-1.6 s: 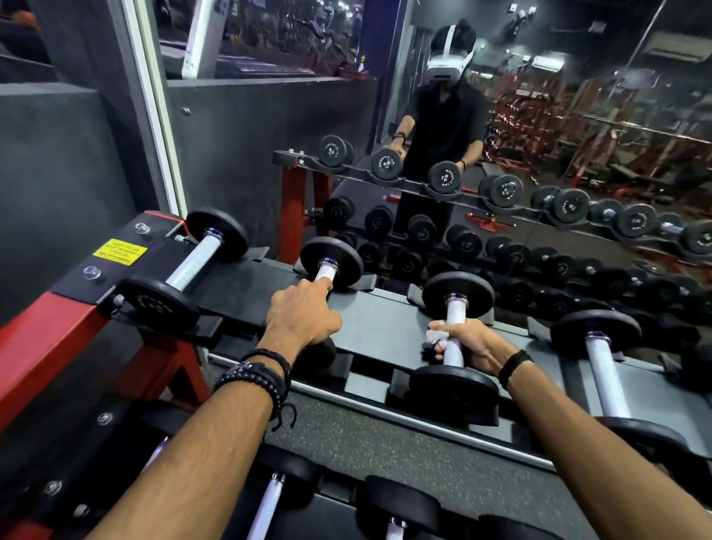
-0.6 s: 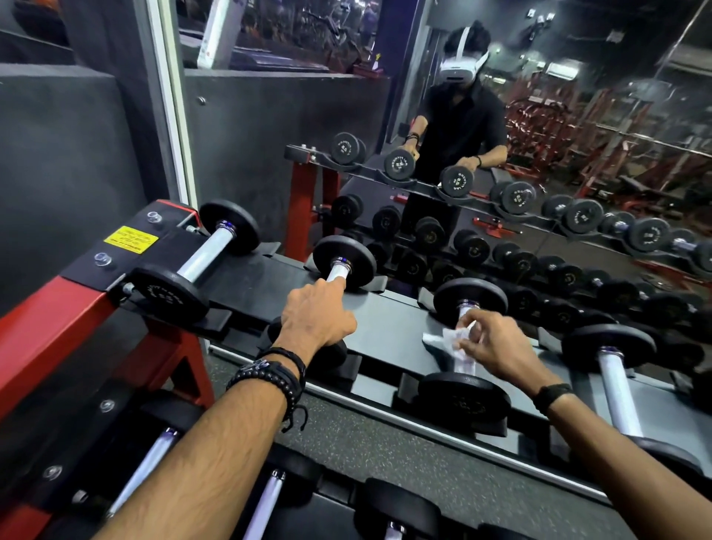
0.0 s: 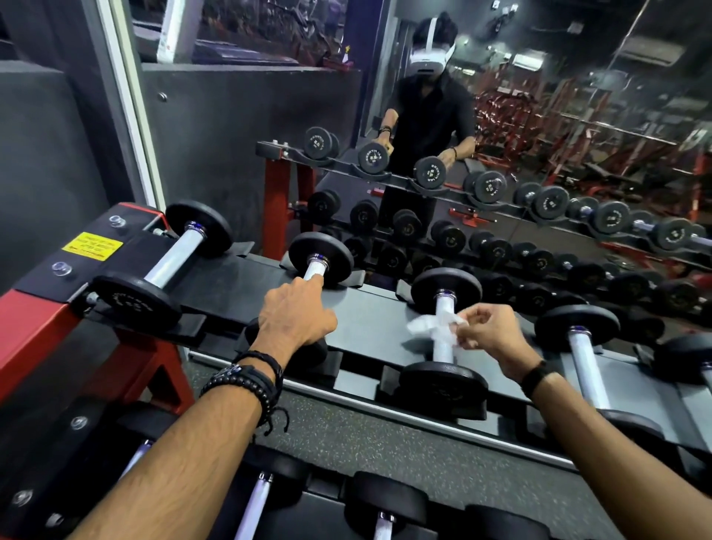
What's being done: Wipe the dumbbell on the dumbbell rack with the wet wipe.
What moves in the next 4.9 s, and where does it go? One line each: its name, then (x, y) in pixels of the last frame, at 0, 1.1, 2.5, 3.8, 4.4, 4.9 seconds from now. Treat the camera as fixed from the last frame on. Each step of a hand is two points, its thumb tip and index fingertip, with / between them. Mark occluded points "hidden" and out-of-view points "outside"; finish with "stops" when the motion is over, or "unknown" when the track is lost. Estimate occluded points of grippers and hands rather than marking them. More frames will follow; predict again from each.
white wet wipe: (436, 327) (432, 300) (445, 305) (412, 315) (430, 323) (444, 317)
left hand: (323, 307)/(319, 271) (325, 307)/(320, 275) (327, 308)/(320, 277) (332, 311)/(319, 287) (334, 313)/(316, 299) (335, 313)/(316, 298)
right hand: (453, 336)/(457, 330) (420, 311)/(424, 310) (458, 295)/(459, 301) (432, 300)/(427, 306) (447, 319)/(436, 312) (440, 317)/(448, 296)

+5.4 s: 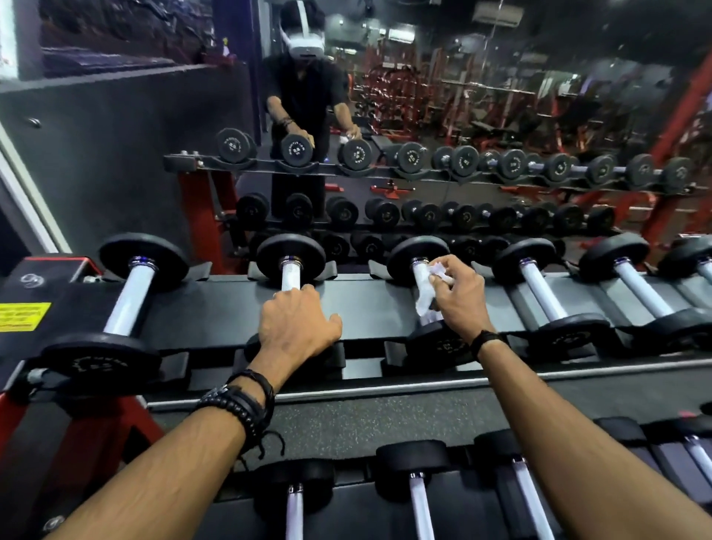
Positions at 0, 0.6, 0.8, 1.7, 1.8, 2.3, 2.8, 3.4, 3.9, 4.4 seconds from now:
white wet wipe: (429, 292) (430, 283) (425, 289) (326, 288) (309, 316) hidden hidden hidden hidden (300, 315)
left hand: (332, 309)/(306, 304) (334, 309)/(301, 300) (336, 307)/(300, 285) (169, 313)/(141, 285) (167, 312)/(140, 290) (164, 309)/(140, 295) (169, 309)/(144, 296) (169, 304)/(141, 295) (170, 303)/(140, 293) (170, 303)/(141, 288)
right hand: (437, 278)/(431, 274) (432, 280)/(428, 257) (429, 284)/(427, 274) (319, 285)/(311, 284) (299, 306)/(290, 308) (279, 329)/(301, 326) (276, 335)/(293, 339) (317, 355)/(295, 344) (303, 323)/(298, 324) (259, 298)/(291, 310)

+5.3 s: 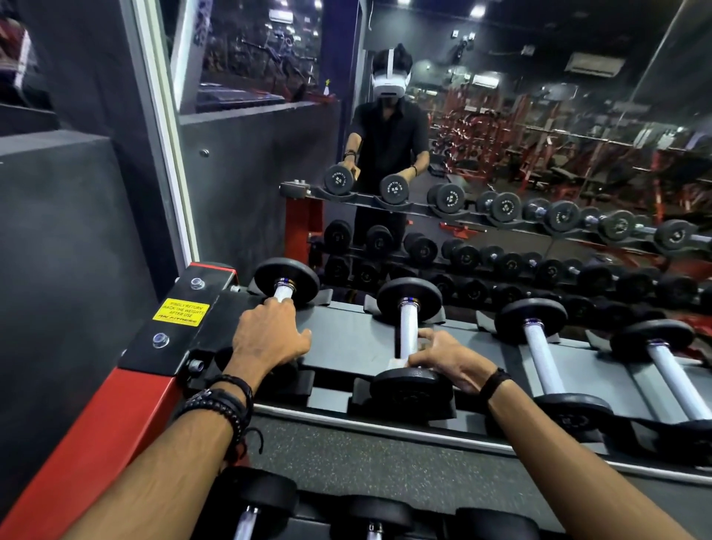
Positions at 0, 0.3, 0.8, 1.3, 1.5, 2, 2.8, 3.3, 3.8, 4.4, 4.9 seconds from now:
white wet wipe: (397, 363) (417, 361) (405, 308) (413, 311) (421, 356) (395, 361) (407, 316) (412, 311) (420, 312) (397, 306) (428, 321)
right hand: (407, 369)/(404, 342) (424, 370)/(415, 362) (405, 310)/(410, 311) (414, 310)/(419, 319) (409, 357)/(412, 369) (403, 344)/(398, 353) (397, 312)/(420, 323) (414, 323)/(418, 322) (420, 316)/(416, 317) (383, 307)/(399, 324) (420, 316)/(424, 332)

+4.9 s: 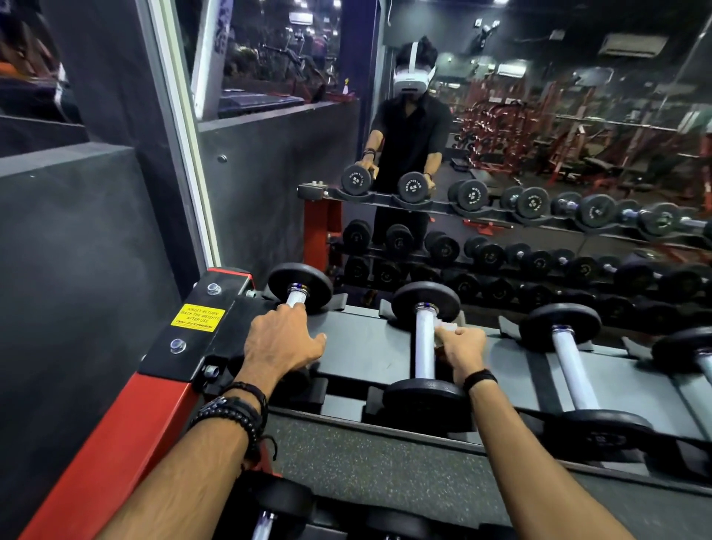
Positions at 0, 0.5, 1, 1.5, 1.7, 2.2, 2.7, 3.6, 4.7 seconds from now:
white wet wipe: (446, 327) (388, 333) (397, 336) (335, 325) (299, 334) (276, 346) (273, 346) hidden (267, 341)
left hand: (321, 329)/(298, 303) (320, 328)/(298, 310) (323, 334)/(297, 305) (214, 329)/(207, 303) (204, 341)/(198, 316) (208, 341)/(200, 315) stops
right hand: (437, 322)/(442, 339) (394, 329)/(401, 339) (397, 335)/(396, 331) (330, 328)/(327, 318) (286, 336)/(282, 333) (272, 349)/(291, 358) (264, 352)/(285, 359) (300, 354)/(301, 336) (255, 330)/(263, 333)

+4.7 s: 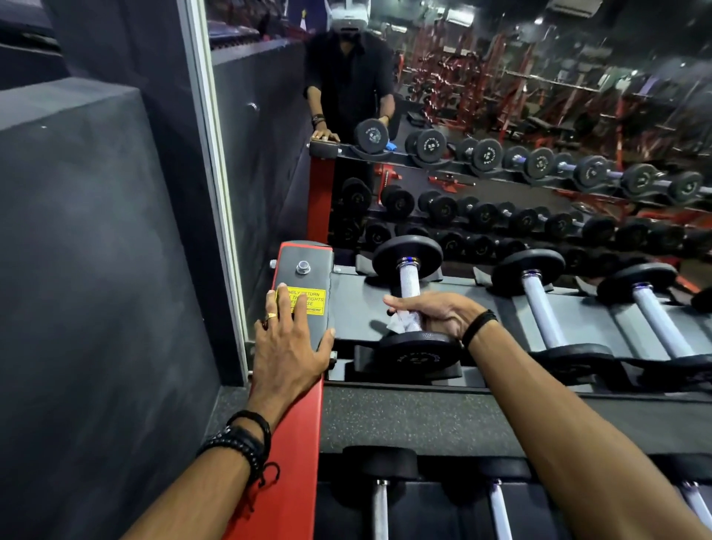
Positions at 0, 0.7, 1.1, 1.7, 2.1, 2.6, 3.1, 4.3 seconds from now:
white wet wipe: (399, 321) (400, 279) (412, 305) (421, 279) (420, 282) (398, 282) (405, 307) (399, 269)
right hand: (383, 310)/(391, 313) (417, 281)/(408, 279) (408, 305)/(427, 309) (419, 276)/(418, 275) (423, 291)/(408, 286) (396, 264)/(394, 282) (392, 312)/(385, 307) (392, 277)/(403, 272)

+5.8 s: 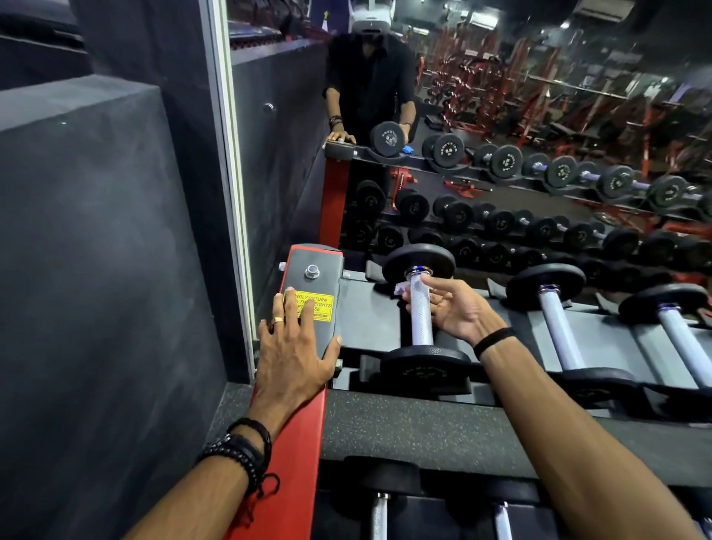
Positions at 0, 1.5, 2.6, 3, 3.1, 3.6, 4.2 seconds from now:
white wet wipe: (403, 289) (421, 276) (419, 272) (427, 269) (435, 274) (436, 359) outside
left hand: (335, 337)/(305, 303) (337, 339)/(306, 305) (334, 338)/(304, 305) (334, 337)/(305, 304) (335, 337)/(305, 303) (341, 356)/(317, 321) (324, 451)/(289, 394)
right hand: (414, 284)/(406, 288) (435, 268)/(440, 286) (429, 272)/(426, 282) (428, 271)/(434, 293) (428, 272)/(440, 296) (440, 372)/(455, 380) outside

